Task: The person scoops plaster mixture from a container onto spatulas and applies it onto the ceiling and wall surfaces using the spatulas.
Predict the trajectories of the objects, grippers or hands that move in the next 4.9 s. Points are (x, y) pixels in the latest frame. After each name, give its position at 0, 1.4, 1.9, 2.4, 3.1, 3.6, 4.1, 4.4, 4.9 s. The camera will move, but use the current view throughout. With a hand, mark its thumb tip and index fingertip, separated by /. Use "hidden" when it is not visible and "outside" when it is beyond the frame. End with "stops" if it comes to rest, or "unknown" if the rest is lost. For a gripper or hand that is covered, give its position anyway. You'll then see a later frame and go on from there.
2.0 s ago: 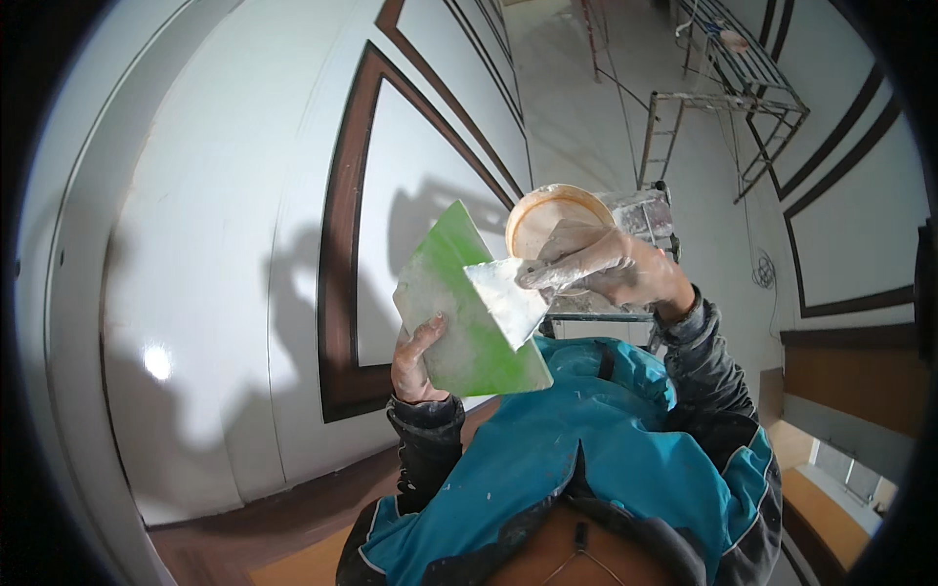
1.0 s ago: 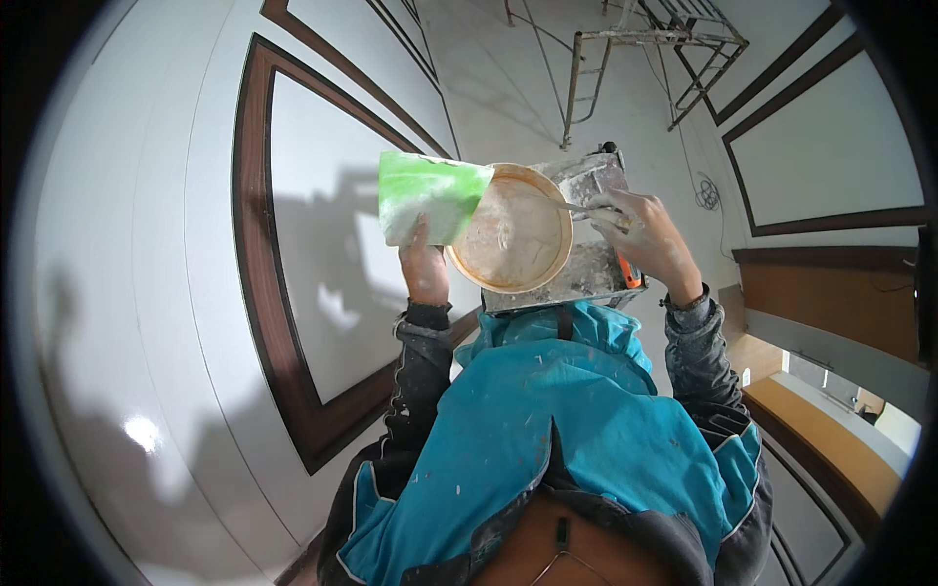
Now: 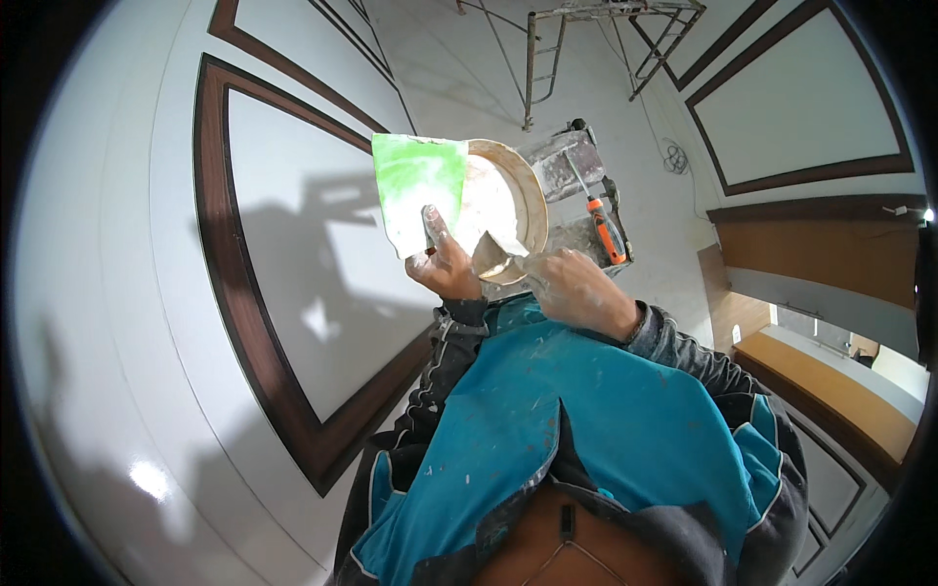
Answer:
green plastic spatula: (419, 190) (425, 165) (397, 202) (444, 273) (437, 255) (444, 239) (429, 289) (339, 381) (385, 484)
metal putty knife: (506, 258) (530, 235) (561, 193) (508, 267) (542, 254) (531, 227) (494, 276) (357, 370) (204, 533)
left hand: (435, 215)/(421, 201) (418, 183)/(421, 178) (380, 216)/(369, 201) (416, 271)/(426, 236) (415, 276)/(403, 237) (435, 274)/(419, 249) (437, 331)/(415, 286) (363, 400)/(343, 386) (395, 515)/(374, 501)
right hand: (545, 282)/(535, 274) (559, 237)/(544, 226) (588, 228)/(565, 200) (558, 268)/(515, 252) (579, 272)/(557, 257) (560, 232)/(527, 231) (539, 251)/(509, 271) (397, 344)/(368, 362) (243, 552)/(200, 521)

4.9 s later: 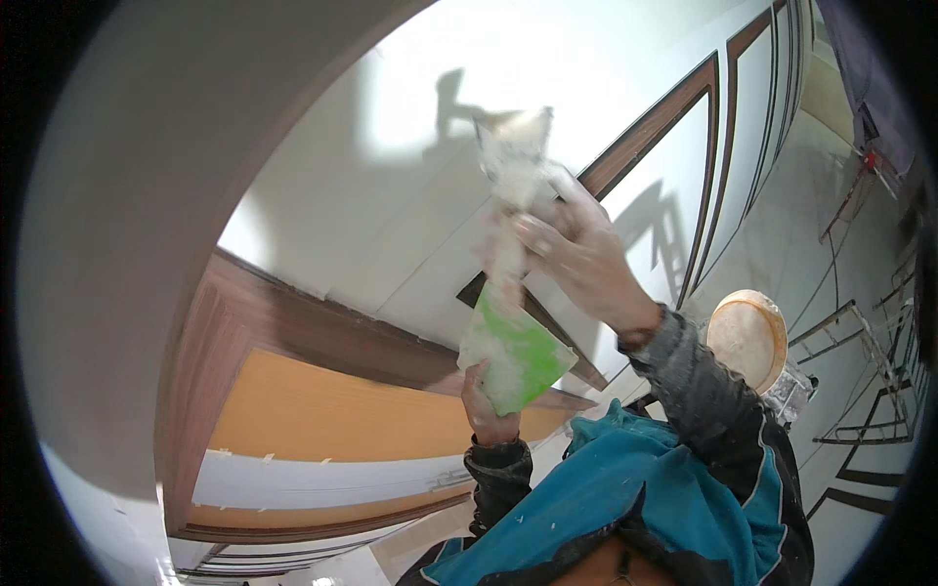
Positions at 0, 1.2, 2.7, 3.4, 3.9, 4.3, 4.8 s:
green plastic spatula: (513, 352) (497, 345) (436, 279) (496, 303) (461, 341) (466, 353) (456, 371)
metal putty knife: (516, 176) (377, 69) (626, 254) (519, 162) (427, 108) (393, 95) (403, 89)
left hand: (484, 369)/(485, 347) (464, 358)/(471, 343) (419, 309)/(407, 286) (499, 332)/(489, 315) (436, 358)/(427, 339) (439, 374)/(440, 355) (431, 388)/(433, 370)
right hand: (527, 216)/(511, 173) (411, 117)/(398, 88) (659, 270)/(630, 251) (569, 191)/(541, 177) (469, 81)/(438, 106) (430, 85)/(398, 95) (439, 77)/(405, 83)

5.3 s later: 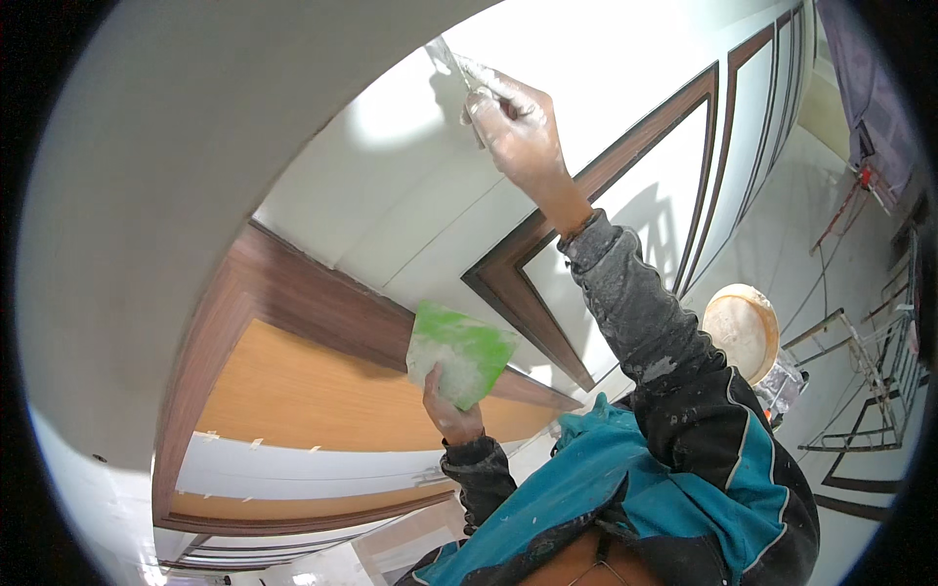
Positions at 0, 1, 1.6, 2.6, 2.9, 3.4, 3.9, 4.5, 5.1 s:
green plastic spatula: (459, 353) (470, 324) (479, 276) (525, 257) (569, 286) (520, 343) (493, 340) (505, 332) (518, 323)
metal putty knife: (457, 70) (397, 57) (461, 47) (646, 296) (633, 296) (452, 137) (383, 95) (357, 106) (426, 70)
left hand: (435, 369)/(439, 357) (441, 335)/(444, 319) (445, 291)/(445, 274) (504, 287)/(486, 264) (555, 314)/(556, 277) (520, 365)/(516, 335) (488, 363)/(482, 350) (471, 326)/(477, 312) (505, 323)/(492, 310)
right hand: (475, 98)/(456, 98) (422, 116)/(409, 72) (472, 88)/(455, 67) (682, 302)/(655, 284) (661, 299)/(633, 278) (510, 199)/(489, 139) (392, 135)/(373, 89) (358, 144)/(350, 102) (388, 164)/(375, 120)

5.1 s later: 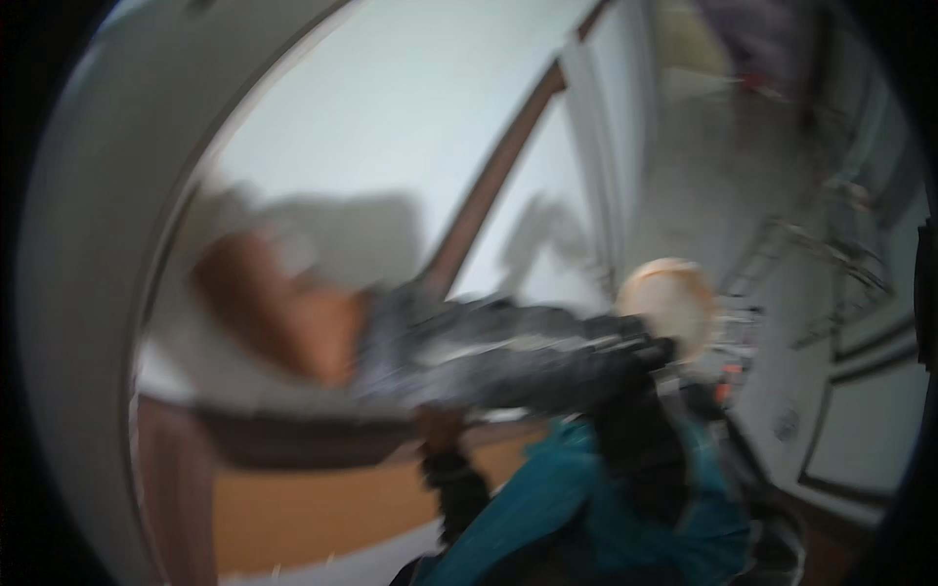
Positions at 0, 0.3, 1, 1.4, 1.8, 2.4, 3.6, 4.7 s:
green plastic spatula: (455, 387) (459, 381) (451, 410) (460, 395) (469, 379) (461, 371) (532, 385) (638, 308)
metal putty knife: (256, 217) (282, 186) (217, 230) (218, 277) (228, 203) (237, 197) (542, 358) (682, 305)
left hand: (445, 390)/(429, 383) (456, 396)/(452, 391) (462, 401)/(455, 394) (465, 402)/(456, 391) (465, 393)/(461, 385) (456, 383)/(452, 375) (487, 397)/(494, 346) (621, 301)/(621, 278)
right hand: (261, 321)/(234, 284) (311, 250)/(298, 218) (224, 314)/(224, 307) (255, 342)/(232, 328) (279, 244)/(248, 215) (265, 234)/(244, 204) (618, 358)/(575, 353) (720, 333)/(717, 298)

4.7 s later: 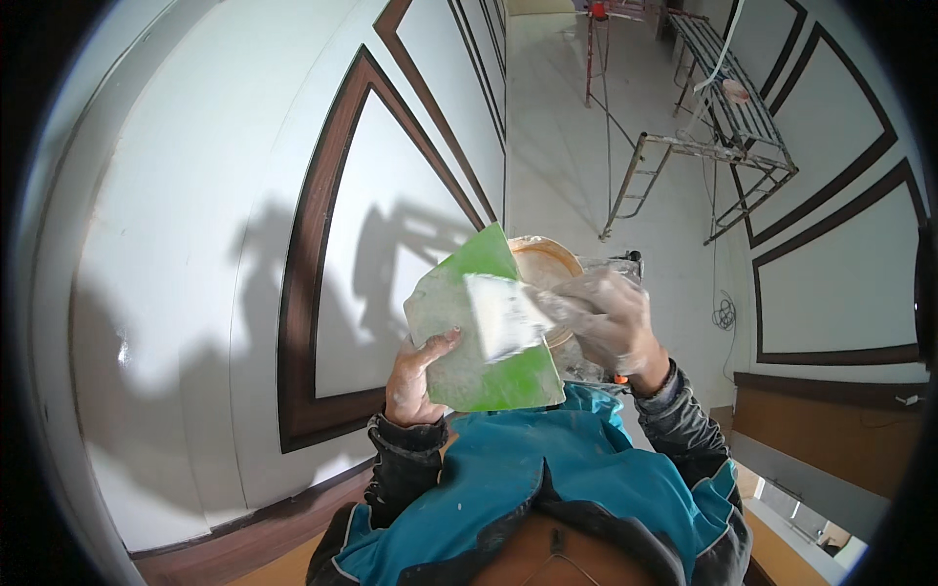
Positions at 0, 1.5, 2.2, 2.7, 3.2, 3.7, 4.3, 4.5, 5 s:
green plastic spatula: (476, 330) (381, 325) (400, 396) (377, 441) (373, 456) (388, 427) (409, 383) (441, 339) (478, 279)
metal putty knife: (525, 314) (521, 286) (441, 355) (121, 398) (114, 421) (103, 425) (412, 371) (449, 357) (474, 277)
orange-handled screwdriver: (623, 338) (623, 338) (623, 338) (623, 338) (623, 338) (623, 338) (623, 338) (623, 338) (668, 405)
left hand: (450, 334)/(452, 300) (380, 356)/(366, 335) (403, 413)/(393, 388) (386, 455)/(375, 445) (383, 465)/(373, 455) (350, 459)/(338, 445) (389, 401)/(393, 369) (442, 366)/(442, 339) (472, 284)/(460, 260)
right hand: (582, 327)/(563, 297) (556, 297)/(533, 285) (474, 353)/(452, 369) (177, 413)/(137, 395) (149, 437)/(119, 423) (242, 464)/(232, 457) (429, 392)/(422, 374) (480, 379)/(478, 358) (609, 329)/(626, 303)

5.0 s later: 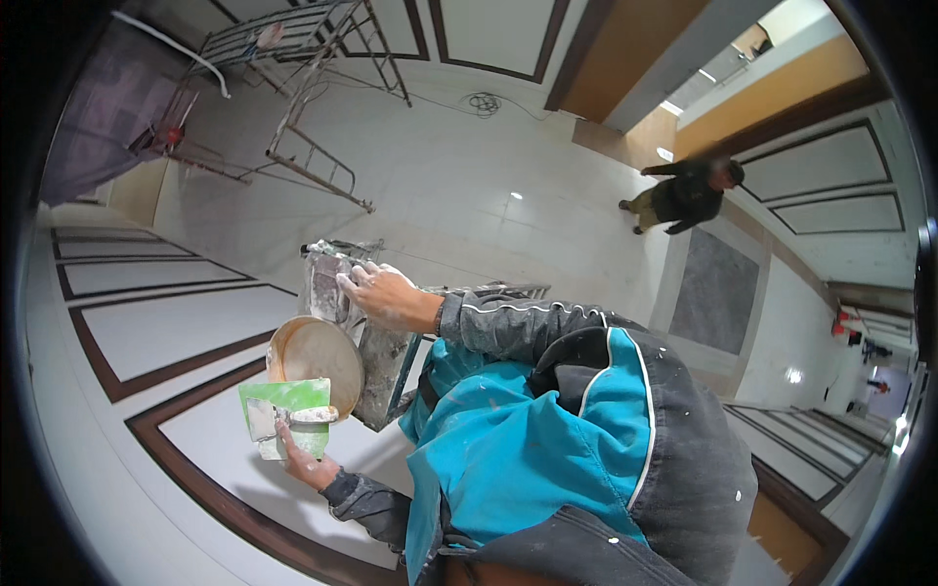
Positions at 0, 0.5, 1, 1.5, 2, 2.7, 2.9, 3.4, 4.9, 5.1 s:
green plastic spatula: (287, 415) (287, 404) (291, 418) (281, 449) (295, 432) (273, 479) (282, 475) (306, 471) (286, 455) (288, 450)
metal putty knife: (284, 418) (286, 405) (290, 421) (282, 453) (296, 439) (274, 485) (283, 482) (310, 476) (290, 461) (291, 456)
round plaster tub: (315, 368) (316, 369) (314, 379) (306, 411) (322, 394) (300, 444) (309, 443) (339, 442) (334, 435) (337, 430)
orange-handled screwdriver: (470, 252) (554, 216) (585, 234) (557, 230) (564, 218) hidden hidden hidden hidden hidden
small scraper: hidden hidden hidden hidden hidden (303, 363) (303, 363) (295, 357) (388, 224) (353, 240)
left hand: (285, 426)/(271, 422) (284, 420)/(277, 413) (288, 425)/(281, 419) (300, 464)/(277, 453) (287, 438)/(285, 428) (266, 495)/(268, 484) (274, 490)/(276, 487) (300, 484)/(303, 484) (282, 464)/(279, 461) (284, 461)/(279, 458)
right hand: (363, 302)/(343, 276) (559, 183)/(556, 183) (606, 238)/(606, 237) (570, 235)/(567, 234) (571, 212)/(573, 213) (506, 175)/(502, 177) (363, 219)/(360, 216) (293, 354)/(276, 337) (397, 215)/(396, 210) (359, 237)/(355, 227)

